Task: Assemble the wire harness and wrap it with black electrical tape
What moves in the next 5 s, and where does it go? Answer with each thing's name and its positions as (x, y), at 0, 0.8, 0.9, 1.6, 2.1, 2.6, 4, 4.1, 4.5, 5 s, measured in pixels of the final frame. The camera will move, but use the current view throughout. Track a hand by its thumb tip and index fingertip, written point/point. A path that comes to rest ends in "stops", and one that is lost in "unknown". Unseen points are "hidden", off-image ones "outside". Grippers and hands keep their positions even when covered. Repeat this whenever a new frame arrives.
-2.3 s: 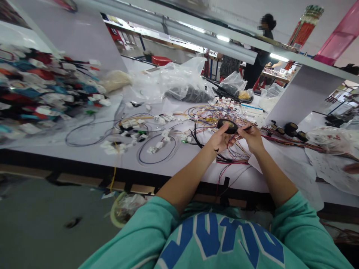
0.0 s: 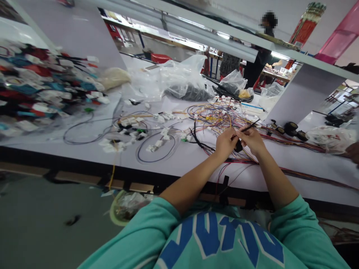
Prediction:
black electrical tape roll: (238, 145) (227, 130) (235, 134) (234, 138) (219, 146) (223, 145) (225, 150) (227, 149) (239, 143) (223, 149)
multicolored wire harness with white connectors: (237, 133) (239, 133) (245, 133) (232, 132) (231, 131) (225, 131) (225, 133) (225, 134) (230, 138) (232, 138)
left hand: (237, 136)/(233, 141) (240, 131)/(237, 131) (246, 143)/(237, 130) (235, 129)/(228, 137) (234, 134)/(229, 138) (229, 128)/(227, 133) (231, 136)/(224, 141) (231, 136)/(226, 141) (230, 139)/(232, 142) (232, 135)/(232, 139)
right hand: (235, 132)/(238, 134) (240, 128)/(247, 130) (243, 126)/(249, 130) (234, 139)/(232, 137) (228, 137)/(224, 135) (226, 155)/(216, 155) (231, 154)/(223, 156) (230, 158)/(224, 160) (237, 144)/(235, 139) (234, 146)/(232, 147)

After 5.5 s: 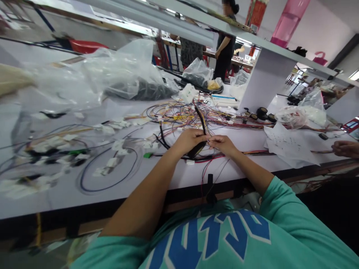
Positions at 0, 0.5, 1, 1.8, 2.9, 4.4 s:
black electrical tape roll: (196, 149) (208, 151) (208, 152) (206, 152) (204, 147) (207, 151)
left hand: (209, 137)/(203, 143) (206, 136)/(201, 144) (206, 138)/(201, 145) (203, 138)/(202, 144) (202, 139)/(206, 141) (204, 133)/(206, 137)
right hand: (207, 144)/(208, 144) (236, 144)/(234, 134) (281, 143)/(281, 138) (293, 143)/(290, 139) (200, 164)/(196, 158) (213, 155)/(207, 152)

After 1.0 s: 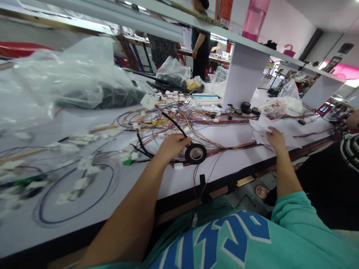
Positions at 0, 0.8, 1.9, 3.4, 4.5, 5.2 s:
black electrical tape roll: (196, 153) (195, 152) (188, 148) (193, 152) (199, 139) (200, 142)
left hand: (192, 138)/(188, 147) (189, 140)/(189, 146) (187, 141)/(192, 143) (189, 134)/(192, 138) (199, 140)/(197, 143) (198, 145)/(197, 147)
right hand: (266, 133)/(266, 128) (277, 132)/(274, 128) (189, 166)/(184, 161) (201, 155)/(195, 153) (202, 141)/(195, 138) (200, 144)/(196, 142)

